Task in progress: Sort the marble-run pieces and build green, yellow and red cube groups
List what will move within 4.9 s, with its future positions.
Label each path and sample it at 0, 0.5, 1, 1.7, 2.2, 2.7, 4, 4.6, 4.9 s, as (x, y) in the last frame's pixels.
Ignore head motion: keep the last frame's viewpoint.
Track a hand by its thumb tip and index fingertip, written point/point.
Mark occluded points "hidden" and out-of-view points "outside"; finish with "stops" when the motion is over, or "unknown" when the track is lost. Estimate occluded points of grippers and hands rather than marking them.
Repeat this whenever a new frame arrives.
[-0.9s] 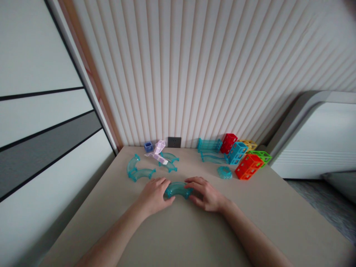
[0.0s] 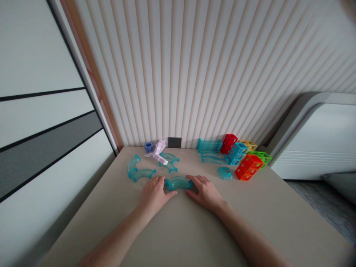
left hand: (173, 190)/(165, 182) (171, 187)/(165, 184) (171, 186)/(164, 184) (170, 185)/(164, 183) (170, 185)/(165, 183) (170, 185)/(165, 183) (133, 167)/(132, 165) (151, 174)/(149, 168) (150, 176)/(149, 172)
right hand: (187, 191)/(186, 177) (187, 189)/(187, 173) (187, 186)/(190, 169) (185, 186)/(189, 181) (186, 188)/(191, 181) (186, 189)/(192, 183) (187, 189)/(190, 179) stops

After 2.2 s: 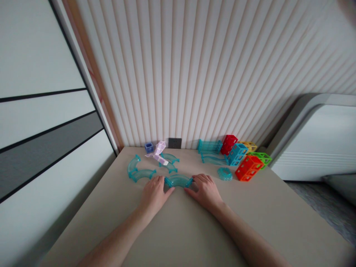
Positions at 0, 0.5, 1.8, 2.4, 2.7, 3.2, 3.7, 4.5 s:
teal curved track piece: (145, 174) (145, 174) (145, 174) (149, 173) (149, 173) (151, 174) (149, 174) (152, 168)
teal curved track piece: (133, 165) (133, 165) (134, 162) (111, 177) stops
left hand: (170, 186)/(165, 183) (170, 185)/(165, 183) (133, 167)/(132, 166) (151, 174)/(150, 169) (150, 177)/(149, 172) (150, 178)/(152, 172) (143, 176)/(148, 171) (147, 172)/(150, 166)

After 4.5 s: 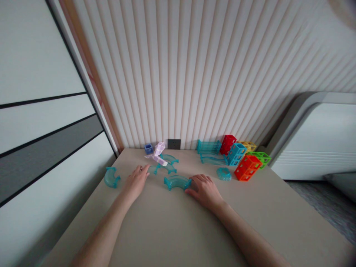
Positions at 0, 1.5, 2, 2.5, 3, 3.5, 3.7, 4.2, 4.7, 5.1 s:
teal curved track piece: (152, 169) (180, 177) (178, 178) (177, 177) (178, 178) (179, 176) (181, 175) stops
left hand: (147, 173)/(149, 167) (170, 183)/(171, 173) (170, 184)/(171, 174) (169, 183)/(168, 172) (169, 188)/(166, 168) (169, 188)/(167, 170) (170, 186)/(168, 173) (167, 182)/(168, 184) stops
right hand: (186, 190)/(189, 180) (188, 185)/(187, 174) (185, 187)/(185, 176) (186, 186)/(185, 174) (184, 191)/(187, 168) (187, 187)/(190, 166) (189, 186)/(192, 165) (190, 185)/(195, 164) stops

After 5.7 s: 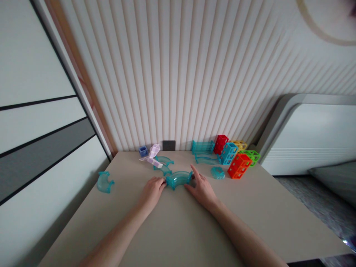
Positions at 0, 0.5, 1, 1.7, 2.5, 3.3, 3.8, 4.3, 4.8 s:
teal curved track piece: (180, 180) (182, 180) (193, 176) (202, 173) (203, 174) (206, 173) (210, 173) (213, 173) (213, 172)
teal curved track piece: (180, 178) (182, 178) (193, 173) (202, 171) (203, 172) (206, 172) (210, 171) (213, 171) (213, 171)
teal curved track piece: (180, 176) (183, 175) (194, 171) (203, 169) (204, 169) (208, 169) (211, 169) (214, 169) (214, 169)
teal square ring connector: (217, 173) (217, 173) (217, 173) (217, 173) (221, 173) (221, 178) (229, 189) (225, 190) (217, 193)
left hand: (164, 184)/(166, 186) (167, 182)/(168, 185) (178, 178)/(180, 180) (188, 175)/(189, 176) (195, 179)/(190, 176) (199, 177)/(193, 174) (203, 177)/(197, 175) (206, 177)/(200, 174) (199, 182)/(197, 175)
right hand: (187, 185)/(191, 165) (190, 184)/(194, 164) (201, 180)/(205, 163) (209, 177)/(214, 162) (220, 176)/(221, 167) (222, 181)/(225, 172) (231, 193)/(233, 182) (227, 195)/(230, 183) (219, 199)/(220, 184)

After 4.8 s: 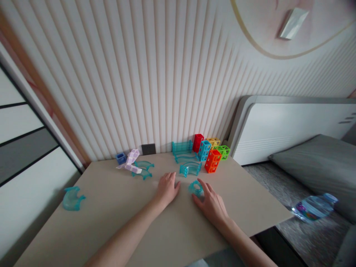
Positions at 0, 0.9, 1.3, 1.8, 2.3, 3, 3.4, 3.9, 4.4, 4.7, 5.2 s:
teal curved track piece: (145, 174) (145, 174) (146, 176) (147, 181) stops
teal square ring connector: (196, 188) (163, 170) (163, 170) (163, 170) (163, 169) (165, 154) stops
left hand: (178, 181)/(177, 175) (139, 182)/(144, 172) (137, 185)/(147, 180) (138, 184)/(146, 176) stops
right hand: (196, 194)/(197, 179) (162, 173)/(167, 162) (153, 169)/(154, 165) (153, 164)/(154, 160) (166, 175)/(164, 166) (167, 157)/(165, 155) (167, 156)/(165, 154) (166, 156)/(164, 153) (164, 153)/(165, 152) (178, 153)/(180, 150) (185, 158)/(186, 154)

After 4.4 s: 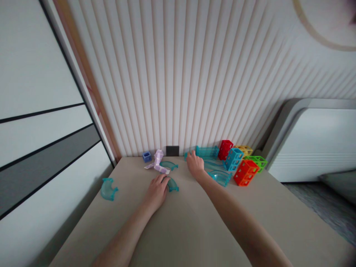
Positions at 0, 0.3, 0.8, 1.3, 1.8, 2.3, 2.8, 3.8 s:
teal curved track piece: (172, 184) (172, 184) (172, 185) (172, 184) (174, 187) (175, 188) (175, 187) (182, 194)
teal curved track piece: (169, 165) (169, 165) (169, 165) (169, 165) (169, 165) (169, 168) (179, 168) (182, 188)
left hand: (163, 185)/(171, 179) (163, 186)/(171, 179) (163, 186)/(171, 179) (163, 186)/(171, 179) (167, 187)/(172, 182) (170, 187)/(170, 180) (170, 187)/(170, 182) (176, 195)/(175, 185)
right hand: (189, 157)/(189, 156) (204, 159)/(206, 156) (211, 165)/(212, 160) unknown

